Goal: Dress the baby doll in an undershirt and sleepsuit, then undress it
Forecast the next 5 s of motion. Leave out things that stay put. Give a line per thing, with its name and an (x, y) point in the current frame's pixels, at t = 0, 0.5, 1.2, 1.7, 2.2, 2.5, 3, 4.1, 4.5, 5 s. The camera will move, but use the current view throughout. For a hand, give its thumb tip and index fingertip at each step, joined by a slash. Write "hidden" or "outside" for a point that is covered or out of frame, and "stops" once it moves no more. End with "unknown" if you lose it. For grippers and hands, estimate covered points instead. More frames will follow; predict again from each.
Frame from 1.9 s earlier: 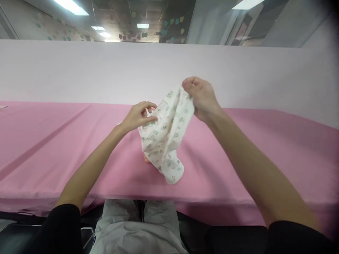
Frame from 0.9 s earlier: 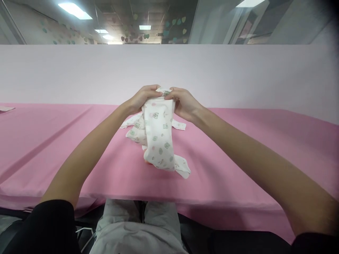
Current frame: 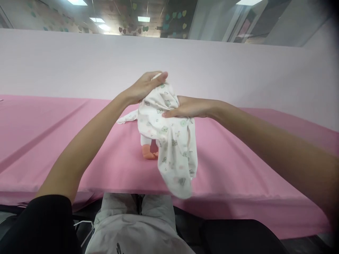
white patterned baby pants: (169, 134) (163, 142) (161, 144) (159, 140) (162, 151) (161, 149) (160, 154) (154, 166) (152, 160) (152, 157)
left hand: (167, 73)/(159, 86) (152, 116)/(153, 116) (151, 136)/(148, 133) (155, 128)/(159, 126) (155, 150)/(157, 146) (155, 139)/(156, 139) (156, 150)/(158, 152) (149, 171)/(153, 168) (145, 158)/(145, 153) (148, 158)/(145, 139)

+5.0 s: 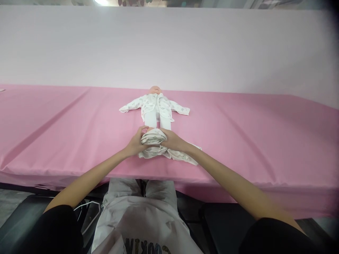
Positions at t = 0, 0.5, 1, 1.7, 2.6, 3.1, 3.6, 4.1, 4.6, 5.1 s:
white patterned baby pants: (156, 145) (156, 138) (156, 136) (159, 138) (156, 142) (163, 138) stops
left hand: (152, 146)/(149, 128) (147, 132)/(149, 121) (144, 130)/(146, 119) (149, 127)/(158, 117) (153, 124)/(156, 124) (152, 127)/(158, 127) (153, 129)/(161, 127) (154, 125)/(156, 126) (160, 125)/(160, 123) (159, 130)/(159, 126)
right hand: (161, 144)/(152, 134) (158, 133)/(155, 124) (154, 129)/(154, 122) (171, 151)/(167, 143) (158, 143)/(160, 145) (167, 129)/(163, 129) (165, 129)/(165, 130) (168, 140)/(163, 129) (161, 127)/(161, 129) (159, 118)/(157, 120)

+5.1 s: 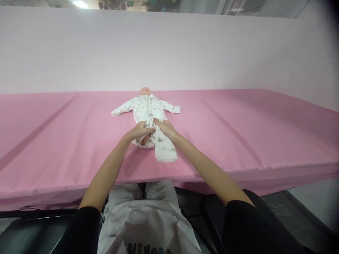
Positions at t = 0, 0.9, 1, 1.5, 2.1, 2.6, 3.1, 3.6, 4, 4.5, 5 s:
white patterned baby pants: (159, 139) (152, 141) (152, 142) (153, 141) (157, 140) (157, 139) (159, 135) (158, 138) (158, 137) (158, 143) (159, 143)
left hand: (154, 131)/(154, 127) (150, 126)/(148, 128) (150, 126)/(148, 128) (150, 128)/(150, 129) (151, 128)/(150, 129) (150, 129)/(151, 129) (156, 134)/(155, 130) (155, 134)/(160, 126) (158, 137)/(159, 134) (157, 141)/(161, 139) (160, 144)/(159, 140)
right hand: (153, 119)/(151, 121) (154, 136)/(151, 132) (153, 138)/(150, 134) (156, 138)/(153, 135) (164, 142)/(157, 134) (156, 143)/(152, 131) (157, 127)/(159, 124) (160, 137)/(159, 126) (158, 138)/(159, 127) (163, 147)/(163, 136) (167, 146)/(166, 138)

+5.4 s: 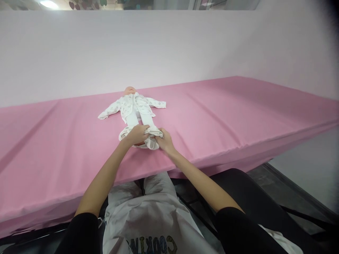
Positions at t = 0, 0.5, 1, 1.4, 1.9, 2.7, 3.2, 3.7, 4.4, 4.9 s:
white patterned baby pants: (149, 138) (147, 137) (147, 136) (147, 135) (146, 132) (145, 132) stops
left hand: (147, 133)/(147, 135) (152, 137)/(149, 128) unknown
right hand: (156, 137)/(154, 133) (152, 134)/(153, 131) (153, 139)/(152, 129) (156, 135)/(153, 128) (154, 129)/(156, 128) (153, 132)/(153, 126) (154, 127)/(149, 121) (150, 123)/(150, 122) (151, 125)/(150, 119) (153, 124)/(152, 127)

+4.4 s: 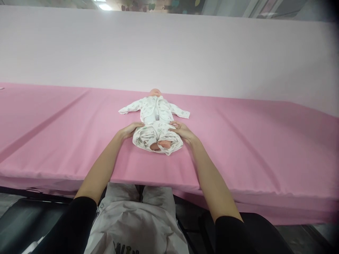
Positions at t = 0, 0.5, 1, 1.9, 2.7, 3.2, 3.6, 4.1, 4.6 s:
white long-sleeved baby shirt: (156, 108) (156, 108) (156, 108) (156, 108) (156, 108) (156, 107) (154, 106) (155, 105) (156, 101)
left hand: (145, 125)/(148, 126) (147, 127)/(149, 117) (147, 125)/(149, 119) (148, 125)/(148, 122) (143, 126)/(144, 126) (144, 107)/(144, 110) unknown
right hand: (169, 131)/(170, 125) (171, 131)/(169, 133) (173, 129)/(176, 127) (170, 125)/(169, 125) (172, 127)/(171, 127) (169, 109)/(168, 112) (163, 116)/(164, 116) (162, 115)/(164, 116) (187, 121)/(189, 118)

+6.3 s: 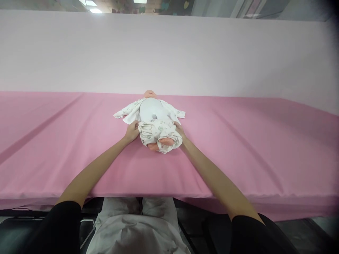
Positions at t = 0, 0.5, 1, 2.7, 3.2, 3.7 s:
white patterned baby pants: (159, 135) (156, 129) (155, 127) (153, 129) stops
left hand: (141, 129)/(141, 128) (139, 117)/(138, 115) (137, 113)/(137, 111) (136, 108)/(139, 109) unknown

